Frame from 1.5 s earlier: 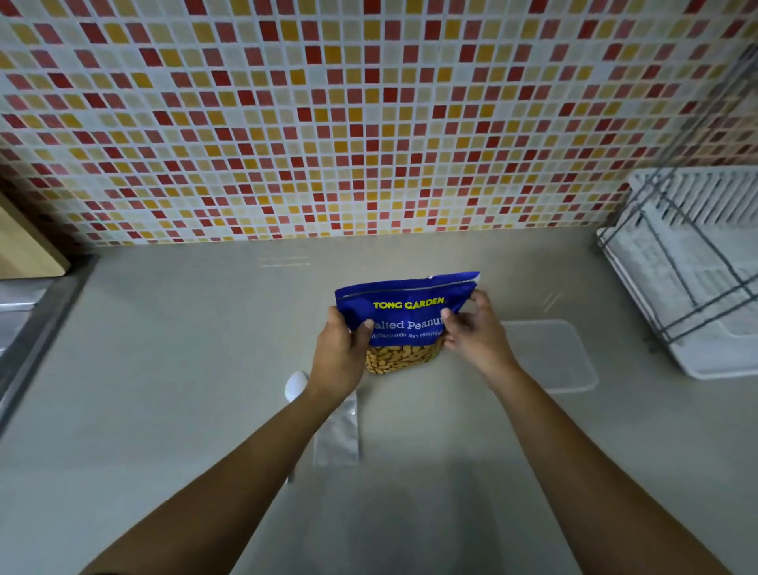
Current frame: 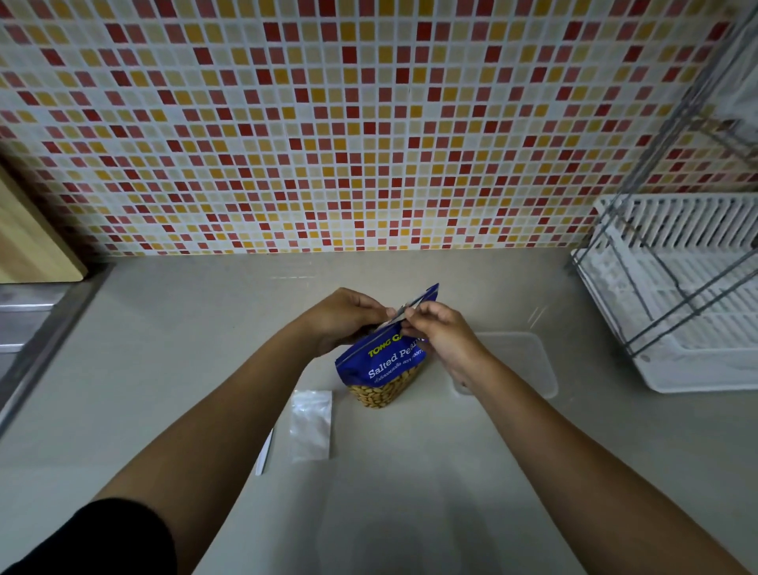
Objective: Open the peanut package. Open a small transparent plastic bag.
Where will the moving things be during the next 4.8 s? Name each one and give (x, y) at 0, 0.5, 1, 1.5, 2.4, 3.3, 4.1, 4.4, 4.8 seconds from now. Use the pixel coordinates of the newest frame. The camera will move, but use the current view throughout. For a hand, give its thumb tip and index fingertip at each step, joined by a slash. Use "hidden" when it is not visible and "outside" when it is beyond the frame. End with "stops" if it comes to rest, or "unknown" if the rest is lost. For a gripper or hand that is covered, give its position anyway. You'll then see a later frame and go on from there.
blue salted peanut package: (386, 358) (388, 360) (389, 359) (389, 351) (375, 336) stops
small clear zip bag: (310, 424) (310, 424) (310, 424) (310, 424) (310, 424) (310, 424) (310, 424) (316, 424) (341, 419)
left hand: (393, 312)/(393, 324) (389, 315)/(388, 323) (382, 305)/(381, 311) (374, 286)/(370, 285) (325, 316)/(325, 318) (300, 416)/(294, 407) (298, 425)/(282, 403) (311, 420)/(310, 406) (331, 424)/(329, 427)
right hand: (405, 310)/(404, 319) (406, 308)/(404, 323) (407, 311)/(410, 326) (420, 326)/(423, 345) (418, 322)/(420, 317) (391, 421)/(399, 395) (378, 449)/(393, 417) (377, 449)/(390, 413) (372, 400)/(364, 418)

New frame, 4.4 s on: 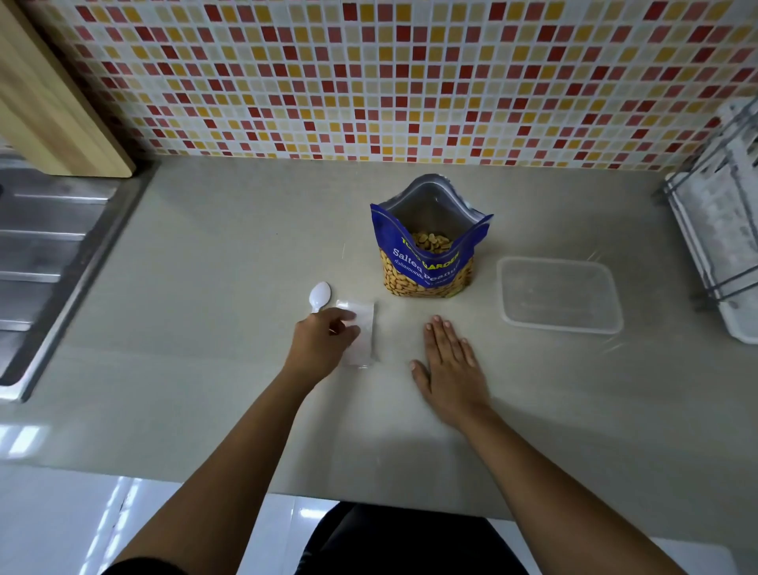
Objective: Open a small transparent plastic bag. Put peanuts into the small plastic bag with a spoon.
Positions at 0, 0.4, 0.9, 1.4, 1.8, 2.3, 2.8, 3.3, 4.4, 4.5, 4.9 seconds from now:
white plastic spoon: (319, 299) (319, 299) (319, 299) (319, 299) (319, 299) (319, 299) (319, 299) (319, 299) (304, 304) (286, 274) (397, 181)
small clear zip bag: (358, 332) (384, 329) (399, 333) (421, 339) (420, 332) (429, 331) (418, 332) (422, 334) (444, 328) (446, 323) (466, 292)
left hand: (353, 327)/(353, 315) (374, 332)/(372, 334) (370, 324)/(370, 312) (391, 329)/(398, 334) (390, 310)/(395, 315) (385, 328)/(393, 327) (398, 323)/(404, 320) (404, 322)/(404, 325) (299, 326)/(297, 332) (300, 290)/(301, 297) (353, 186)/(354, 188)
right hand: (416, 363)/(431, 332) (418, 313)/(406, 331) (420, 334)/(421, 331) (439, 326)/(441, 321) (440, 325)/(436, 316) (459, 313)/(463, 300) (402, 364)/(421, 290) (395, 352)/(414, 294) (413, 331)/(433, 282) (419, 326)/(438, 277) (432, 301)/(455, 255)

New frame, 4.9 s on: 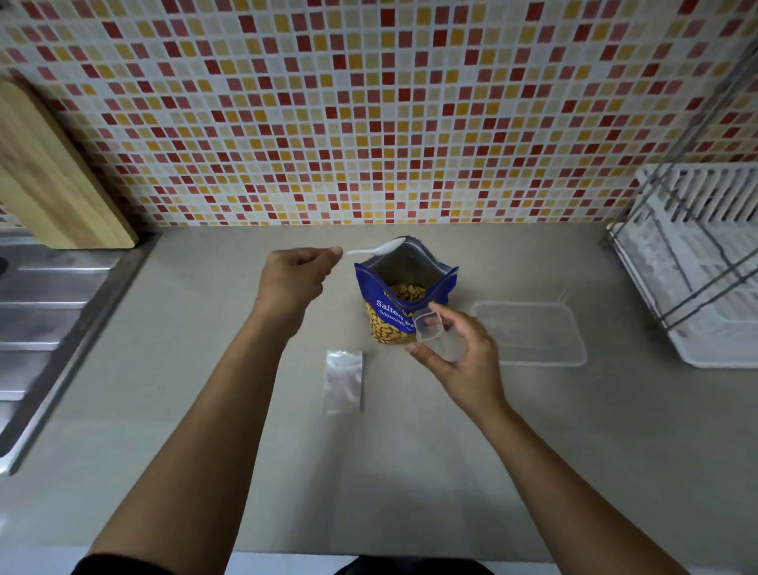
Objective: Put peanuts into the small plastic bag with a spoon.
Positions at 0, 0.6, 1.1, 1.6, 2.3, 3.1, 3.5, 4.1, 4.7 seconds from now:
white plastic spoon: (371, 250) (370, 254) (397, 270) (396, 273) (398, 273) (362, 259) (361, 229) (368, 190) (400, 276)
small clear zip bag: (436, 333) (450, 318) (450, 288) (453, 279) (454, 283) (451, 281) (430, 269) (447, 263) (452, 269)
left hand: (338, 250)/(340, 251) (364, 233)/(358, 230) (405, 252)/(394, 252) (396, 243)/(388, 248) (388, 246)/(391, 260) (329, 229)/(334, 238) (328, 193)/(327, 196) (341, 133)/(349, 152) (396, 244)/(393, 263)
right hand: (410, 344)/(428, 303) (423, 326)/(445, 290) (420, 292)/(443, 259) (429, 284)/(446, 254) (430, 288)/(449, 258) (424, 282)/(445, 252) (401, 274)/(426, 244) (425, 252)/(447, 233) (431, 267)/(443, 250)

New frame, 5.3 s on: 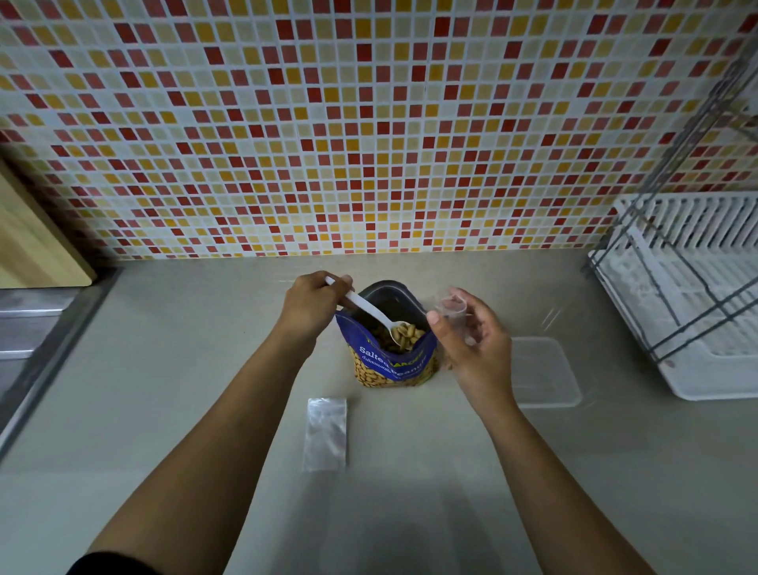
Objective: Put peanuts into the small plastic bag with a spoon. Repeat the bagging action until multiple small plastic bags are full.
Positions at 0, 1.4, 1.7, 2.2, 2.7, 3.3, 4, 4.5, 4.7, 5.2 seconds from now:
white plastic spoon: (373, 312) (344, 247) (380, 330) stops
small clear zip bag: (455, 320) (436, 330) (451, 331) (463, 314) (549, 389) (570, 457) (567, 464) stops
small clear zip bag: (324, 434) (324, 434) (324, 434) (324, 434) (324, 434) (324, 434) (324, 434) (324, 434) (323, 431) (340, 427)
left hand: (345, 273)/(352, 285) (313, 198)/(320, 209) (371, 300)/(355, 289) (457, 331)/(460, 331) (538, 399)/(541, 419) (558, 482)/(559, 482) (375, 433)/(372, 434) (318, 437)/(300, 430) (303, 438)/(299, 435) (338, 432)/(332, 436)
right hand: (431, 313)/(447, 287) (414, 302)/(435, 296) (434, 292)/(455, 299) (460, 275)/(463, 273) (561, 363)/(562, 360) (563, 426)/(567, 424) (417, 456)/(415, 445) (381, 480)/(394, 439) (381, 480)/(393, 440) (355, 426)/(373, 400)

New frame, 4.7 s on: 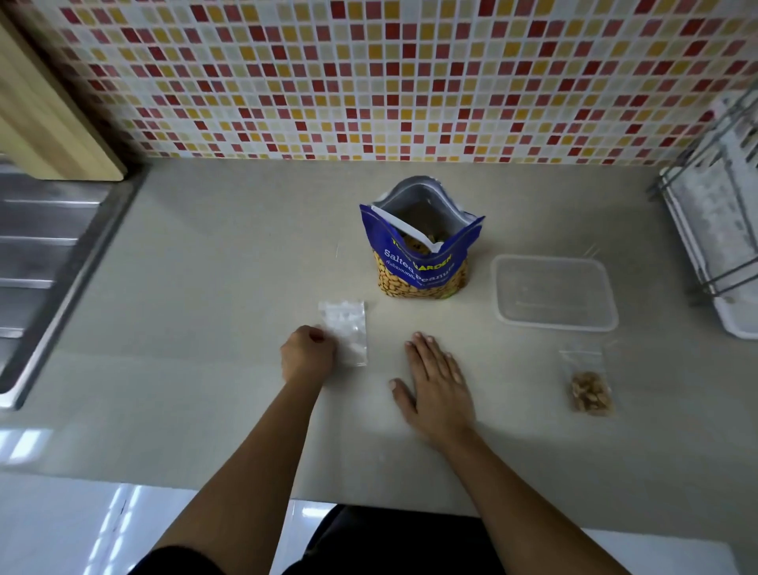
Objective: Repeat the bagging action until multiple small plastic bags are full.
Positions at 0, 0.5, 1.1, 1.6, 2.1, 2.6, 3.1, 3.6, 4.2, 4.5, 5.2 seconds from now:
small clear zip bag: (343, 332) (359, 325) (398, 319) (403, 322) (410, 331) (413, 325) (427, 317) (424, 316) (434, 323) (441, 313) (454, 296)
left hand: (325, 337)/(321, 334) (358, 330)/(352, 333) (357, 319)/(352, 300) (374, 313)/(379, 302) (388, 326)/(387, 308) (387, 313)/(395, 306) (395, 316)/(402, 298) (383, 306)/(393, 298) (407, 308)/(411, 304) (418, 292)/(423, 293) (435, 290)/(438, 290)
right hand: (397, 381)/(411, 348) (374, 327)/(395, 306) (410, 314)/(430, 289) (410, 314)/(431, 289) (417, 323)/(437, 298) (424, 315)/(442, 293) (437, 311)/(448, 290) (447, 305)/(463, 285) (396, 343)/(420, 280) (397, 334)/(421, 275) (408, 319)/(433, 255)

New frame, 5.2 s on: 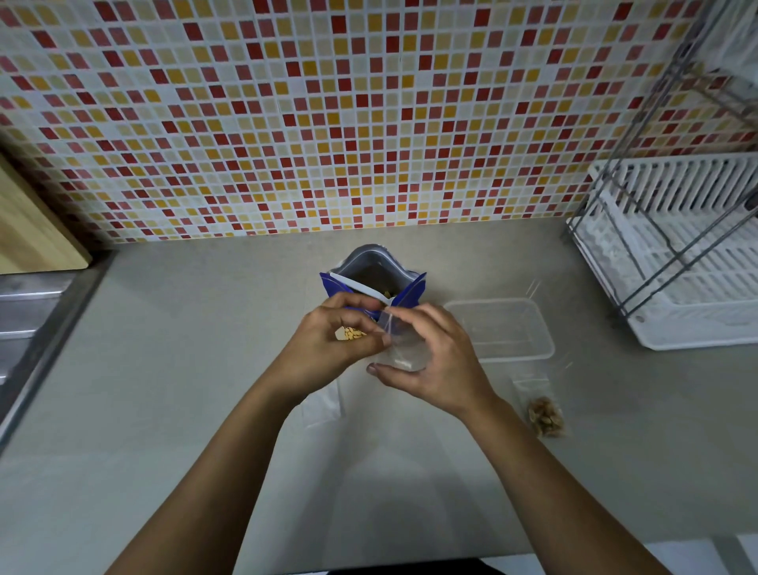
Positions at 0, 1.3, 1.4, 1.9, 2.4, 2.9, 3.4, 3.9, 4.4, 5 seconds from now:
white plastic spoon: (360, 288) (369, 292) (373, 283) (364, 284) (356, 285) (362, 283) (347, 270) (304, 240) (333, 212) (353, 258)
small clear zip bag: (403, 341) (437, 297) (438, 291) (421, 275) (418, 275) (416, 277) (416, 277) (400, 278) (390, 273) (412, 265)
left hand: (389, 339)/(391, 338) (353, 278)/(339, 262) (363, 259)/(354, 251) (361, 251)/(355, 260) (343, 258)/(347, 266) (355, 263)/(363, 269) (322, 248)/(327, 254) (275, 220)/(278, 224) (321, 181)/(325, 186) (349, 238)/(350, 243)
right hand: (369, 366)/(385, 309) (414, 303)/(429, 266) (415, 295)/(430, 259) (401, 277)/(413, 250) (400, 281)/(408, 255) (396, 282)/(406, 258) (395, 283)/(406, 259) (370, 284)/(391, 255) (361, 279)/(387, 252) (389, 262)/(403, 239)

